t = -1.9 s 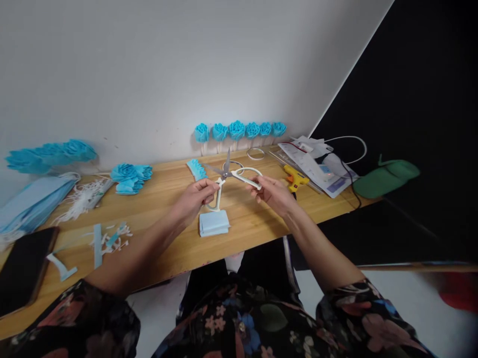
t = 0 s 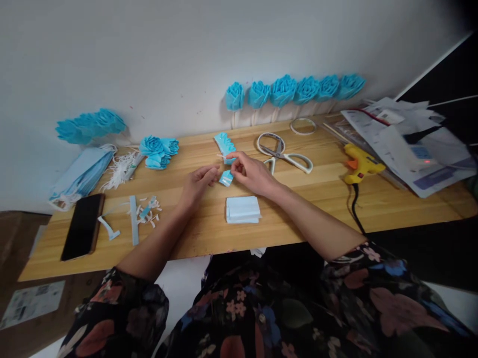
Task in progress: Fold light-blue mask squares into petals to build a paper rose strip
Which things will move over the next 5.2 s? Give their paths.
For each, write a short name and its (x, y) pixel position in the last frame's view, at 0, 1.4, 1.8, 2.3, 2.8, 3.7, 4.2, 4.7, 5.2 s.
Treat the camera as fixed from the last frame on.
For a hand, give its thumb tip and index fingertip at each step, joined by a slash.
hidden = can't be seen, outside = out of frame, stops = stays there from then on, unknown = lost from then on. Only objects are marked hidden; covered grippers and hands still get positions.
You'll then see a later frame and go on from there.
folded light-blue petal: (226, 178) (218, 169) (219, 170) (220, 173) (219, 174) (220, 174) (220, 174) (219, 173) (222, 175)
short white tape strip: (222, 157) (223, 166) (223, 167) (229, 166) (224, 169) (223, 171) stops
right hand: (233, 173)/(224, 160) (229, 166)/(229, 169) (228, 167)/(228, 169) (231, 164)/(239, 166) (227, 168)/(231, 172) (228, 169)/(230, 173) (227, 169)/(230, 173) (226, 170)/(223, 168) (226, 174)/(229, 176)

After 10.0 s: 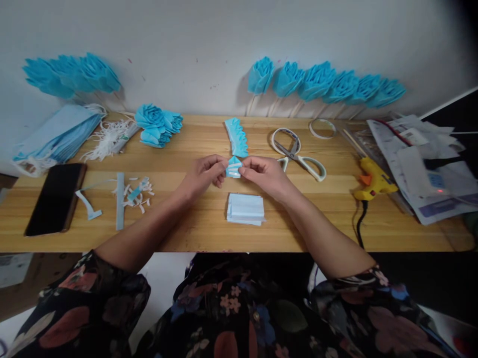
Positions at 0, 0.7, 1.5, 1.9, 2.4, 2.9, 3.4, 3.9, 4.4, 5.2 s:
left hand: (234, 165)/(226, 173) (231, 174)/(226, 177) (234, 176)/(229, 178) (230, 169)/(225, 175) (235, 177)/(225, 180) (230, 173)/(224, 177) (229, 172)/(224, 176) (232, 175)/(225, 179) stops

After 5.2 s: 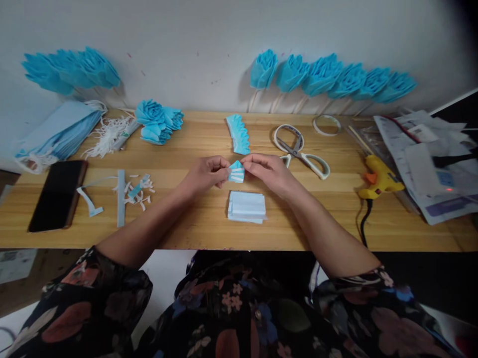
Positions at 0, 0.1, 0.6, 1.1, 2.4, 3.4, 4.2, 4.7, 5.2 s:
folded light-blue petal: (236, 172) (237, 176) (236, 170) (234, 166) (239, 174) (235, 167) (233, 164) (235, 166) (232, 161)
short white tape strip: (236, 169) (237, 173) (236, 167) (234, 164) (239, 171) (235, 164) (233, 161) (236, 164) (232, 158)
right hand: (240, 166)/(240, 172) (236, 168)/(240, 173) (242, 158)/(243, 170) (241, 163)/(239, 170) (235, 173)/(244, 177) (237, 170)/(245, 175) (235, 171)/(243, 178) (235, 175)/(248, 179) (241, 165)/(240, 172)

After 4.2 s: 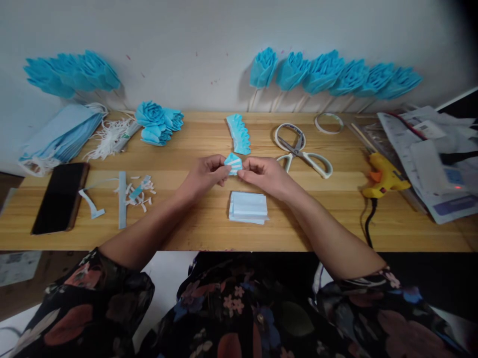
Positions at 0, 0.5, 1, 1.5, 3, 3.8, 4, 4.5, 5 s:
folded light-blue petal: (233, 164) (235, 166) (232, 161) (234, 162) (238, 162) (242, 151) stops
short white tape strip: (233, 161) (236, 164) (232, 158) (234, 159) (239, 160) (244, 146) stops
white tape backing strip: hidden hidden hidden hidden (235, 166) (196, 137) (148, 154) (138, 181) hidden
left hand: (234, 168)/(226, 175) (237, 175)/(228, 178) (231, 169)/(222, 174) (233, 170)/(223, 175) (232, 169)/(232, 170) (195, 141)/(192, 149) (146, 155)/(147, 160) (136, 182)/(133, 178) (233, 156)/(235, 156)
right hand: (236, 171)/(243, 178) (236, 175)/(249, 179) (241, 165)/(241, 172) (240, 167)/(242, 173) (239, 168)/(240, 173) (247, 157)/(249, 163) (246, 158)/(249, 164) stops

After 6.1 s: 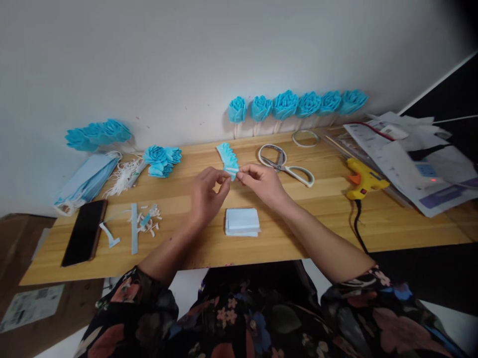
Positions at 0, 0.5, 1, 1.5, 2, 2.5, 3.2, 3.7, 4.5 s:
folded light-blue petal: (232, 172) (230, 176) (232, 177) (231, 179) (229, 176) (227, 175) (223, 181) stops
short white tape strip: (232, 169) (231, 173) (230, 173) (230, 173) (230, 173) (229, 172) (225, 177) (227, 178) hidden
white tape backing strip: hidden hidden hidden (230, 179) (219, 174) (134, 208) hidden hidden hidden
left hand: (227, 179)/(230, 183) (227, 180)/(229, 180) (227, 180)/(227, 181) (225, 182)/(229, 181) (210, 178)/(213, 181) (145, 211)/(141, 206) (222, 177)/(218, 184) (222, 179)/(219, 187) (223, 184)/(224, 188)
right hand: (236, 174)/(237, 179) (234, 178)/(235, 181) (234, 181)/(233, 185) (235, 181)/(234, 185) (235, 179)/(236, 182) (233, 177)/(235, 181) (232, 180)/(228, 182) stops

